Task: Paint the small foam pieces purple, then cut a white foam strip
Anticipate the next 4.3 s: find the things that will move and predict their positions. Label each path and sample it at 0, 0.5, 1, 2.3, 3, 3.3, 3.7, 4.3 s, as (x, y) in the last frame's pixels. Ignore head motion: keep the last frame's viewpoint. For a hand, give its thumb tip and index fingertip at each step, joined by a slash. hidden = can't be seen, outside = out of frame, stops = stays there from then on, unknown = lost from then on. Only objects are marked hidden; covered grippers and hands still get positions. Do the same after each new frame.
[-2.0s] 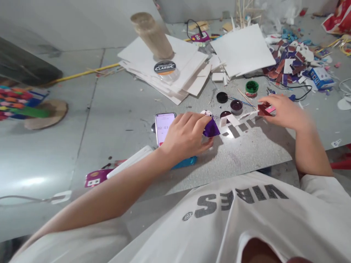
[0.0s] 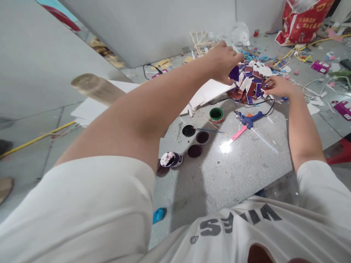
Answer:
left hand: (235, 83)/(246, 64) (237, 76)/(247, 55) (236, 73)/(247, 55) unknown
right hand: (264, 95)/(263, 85) (259, 84)/(258, 73) (256, 74)/(255, 70) (246, 90)/(242, 81) (256, 80)/(255, 71) (256, 80)/(255, 73) (257, 79)/(257, 70) (267, 72)/(264, 64)

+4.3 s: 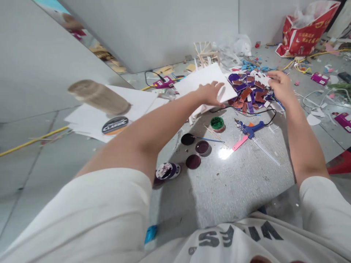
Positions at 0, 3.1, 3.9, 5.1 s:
long white foam strip: hidden hidden (164, 189) (153, 184)
pink utility knife: (238, 145) (238, 145) (245, 141) (212, 173)
left hand: (226, 106)/(224, 81) (141, 259)/(150, 222) (168, 223)/(183, 193) (162, 216)/(169, 191)

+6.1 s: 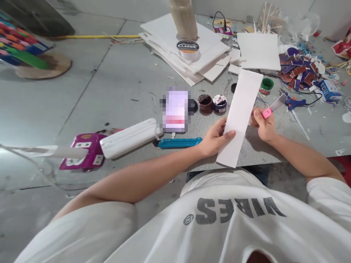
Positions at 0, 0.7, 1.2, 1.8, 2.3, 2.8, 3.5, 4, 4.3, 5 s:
long white foam strip: (240, 118) (227, 135) (225, 138) (227, 141) (228, 141) (226, 141) (241, 132) (237, 132) (233, 134) (232, 131)
pink utility knife: (270, 110) (249, 117) (246, 112) (259, 105) (260, 106) (257, 104) (265, 105) (270, 106) (271, 102) (271, 101)
left hand: (237, 132)/(234, 125) (229, 118)/(230, 126) (232, 118)/(230, 125) (235, 126)/(236, 128) (235, 127)/(237, 129) (234, 125)/(237, 128) (231, 142)/(233, 130) (230, 130)/(227, 135) (233, 128)/(230, 132) (230, 127)/(229, 128)
right hand: (253, 109)/(253, 122) (245, 123)/(243, 122) (247, 119)/(241, 114) (258, 107)/(255, 112) (260, 106)/(256, 113) (258, 109)/(255, 117) (263, 120)/(260, 125) (266, 114)/(260, 125) (266, 106)/(259, 118) (268, 105)/(263, 116)

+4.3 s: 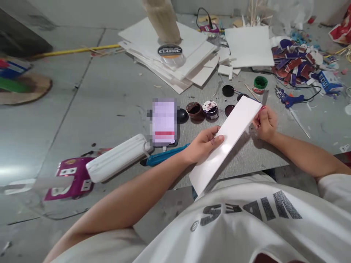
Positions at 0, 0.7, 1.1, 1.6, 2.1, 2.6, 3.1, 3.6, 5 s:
long white foam strip: (227, 142) (225, 140) (224, 140) (224, 145) (224, 144) (222, 145) (224, 143) (224, 143) (238, 113)
pink utility knife: (264, 107) (264, 102) (263, 105) (263, 103) (261, 104) (259, 105) (260, 104) (259, 104) (265, 133)
left hand: (226, 137)/(225, 139) (222, 137)/(223, 135) (223, 137)/(224, 136) (226, 139)/(228, 139) (224, 138)/(230, 133) (225, 138)/(230, 134) (226, 139)/(229, 138) (225, 138)/(229, 136) (237, 112)/(235, 125)
right hand: (260, 109)/(255, 121) (262, 107)/(259, 119) (260, 110)/(258, 120) (260, 109)/(260, 119) (257, 111)/(258, 121) (255, 112)/(254, 122) (256, 111)/(257, 121) (256, 110)/(255, 119) (255, 123)/(250, 109)

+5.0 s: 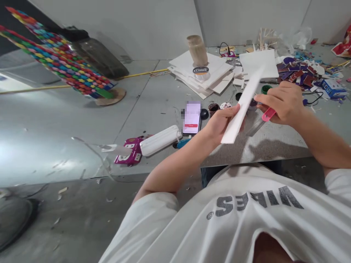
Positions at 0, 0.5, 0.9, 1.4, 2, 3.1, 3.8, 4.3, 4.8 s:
long white foam strip: (245, 104) (227, 93) (225, 99) (225, 99) (227, 99) (231, 101) (232, 99) (236, 101) (247, 105)
pink utility knife: (265, 119) (245, 139) (246, 139) (244, 143) (247, 135) (245, 140) (246, 141) (253, 128) (245, 143)
left hand: (243, 104)/(242, 113) (224, 101)/(230, 110) (220, 101)/(228, 114) (219, 100)/(227, 114) (217, 103)/(229, 114) (221, 103)/(230, 117) (224, 103)/(231, 114) (227, 102)/(234, 115) (241, 110)/(245, 119)
right hand: (256, 110)/(253, 102) (245, 147)/(246, 135) (246, 146)/(246, 134) (243, 150)/(242, 137) (248, 141)/(248, 130) (244, 145)/(244, 136) (246, 146)/(245, 138) (250, 134)/(250, 126) (244, 150)/(240, 138)

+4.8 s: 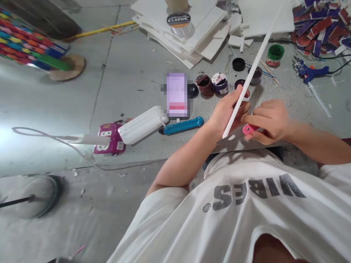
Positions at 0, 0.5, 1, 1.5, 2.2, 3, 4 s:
pink utility knife: (246, 129) (247, 131) (244, 136) (244, 137) (246, 130) (254, 114) (263, 99)
left hand: (241, 84)/(247, 97) (244, 84)/(248, 98) (244, 78)/(245, 98) (241, 76)/(246, 96) (242, 80)/(244, 96) (237, 72)/(240, 95) (250, 73)/(244, 100)
right hand: (244, 140)/(240, 123) (245, 142)/(242, 125) (241, 146)/(241, 130) (240, 148)/(241, 131) (244, 142)/(242, 124) (251, 123)/(254, 112) (260, 109)/(259, 98)

